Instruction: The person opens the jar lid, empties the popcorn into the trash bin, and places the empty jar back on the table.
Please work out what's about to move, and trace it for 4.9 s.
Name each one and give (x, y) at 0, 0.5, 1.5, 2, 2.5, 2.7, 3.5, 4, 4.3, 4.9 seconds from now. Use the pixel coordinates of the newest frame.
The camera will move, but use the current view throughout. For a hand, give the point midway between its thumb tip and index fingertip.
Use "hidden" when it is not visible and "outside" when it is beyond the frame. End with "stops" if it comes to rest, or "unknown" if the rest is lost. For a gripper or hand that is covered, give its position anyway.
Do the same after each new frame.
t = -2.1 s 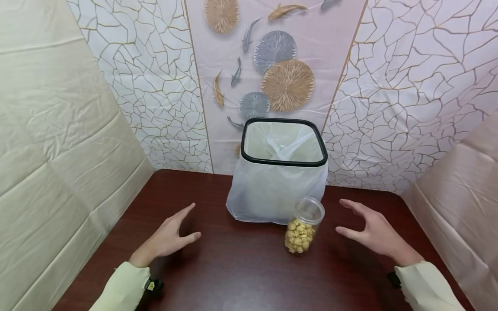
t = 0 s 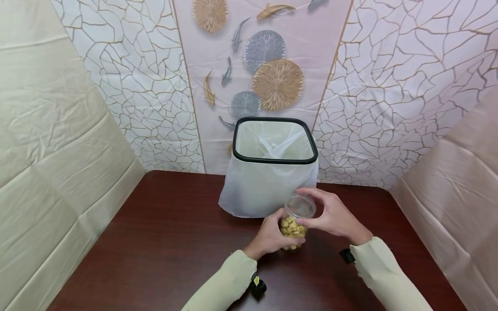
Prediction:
clear plastic jar: (295, 225) (289, 226) (257, 226) (255, 227) (253, 228) stops
clear round jar lid: (300, 206) (300, 210) (281, 219) (277, 221) (273, 225) (273, 225) (268, 226) stops
yellow popcorn: (292, 230) (286, 231) (250, 230) (247, 230) (243, 232) stops
left hand: (303, 229) (300, 227) (264, 225) (258, 225) (255, 226) stops
right hand: (300, 206) (300, 210) (282, 218) (278, 221) (275, 225) (275, 226) (272, 223) (272, 224) (273, 228) (273, 220)

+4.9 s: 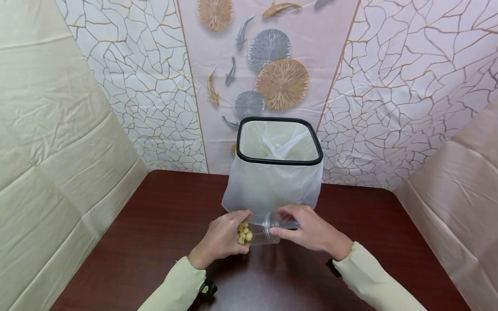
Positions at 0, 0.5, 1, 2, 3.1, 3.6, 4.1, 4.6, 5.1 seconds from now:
clear plastic jar: (252, 230) (252, 230) (253, 230) (243, 227) (211, 223) (206, 220) (195, 194) (197, 153) (211, 137)
clear round jar lid: (272, 227) (273, 227) (274, 227) (293, 221) (323, 248) (324, 250) stops
yellow popcorn: (244, 232) (244, 233) (245, 233) (235, 230) (203, 228) (198, 225) (187, 199) (187, 158) (203, 140)
left hand: (256, 230) (255, 230) (256, 230) (246, 226) (216, 224) (212, 222) (200, 197) (199, 158) (213, 138)
right hand: (277, 221) (277, 226) (279, 223) (296, 218) (324, 246) (325, 245) (338, 187) (325, 150) (310, 143)

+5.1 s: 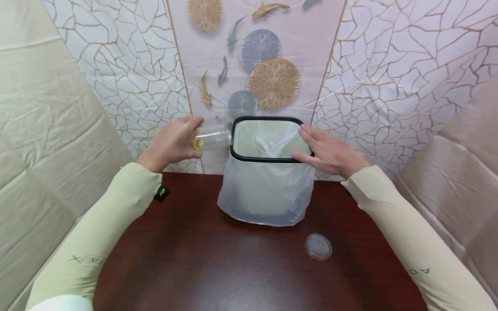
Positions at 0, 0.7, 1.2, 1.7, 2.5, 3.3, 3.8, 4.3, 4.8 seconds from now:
clear plastic jar: (204, 136) (210, 126) (217, 122) (223, 119) (232, 112) (214, 125) (196, 167) (197, 191) (199, 195)
yellow popcorn: (196, 140) (218, 134) (228, 132) (242, 134) hidden hidden hidden hidden hidden
left hand: (206, 137) (216, 131) (225, 124) (231, 119) (252, 109) (221, 128) (209, 165) (209, 187) (211, 190)

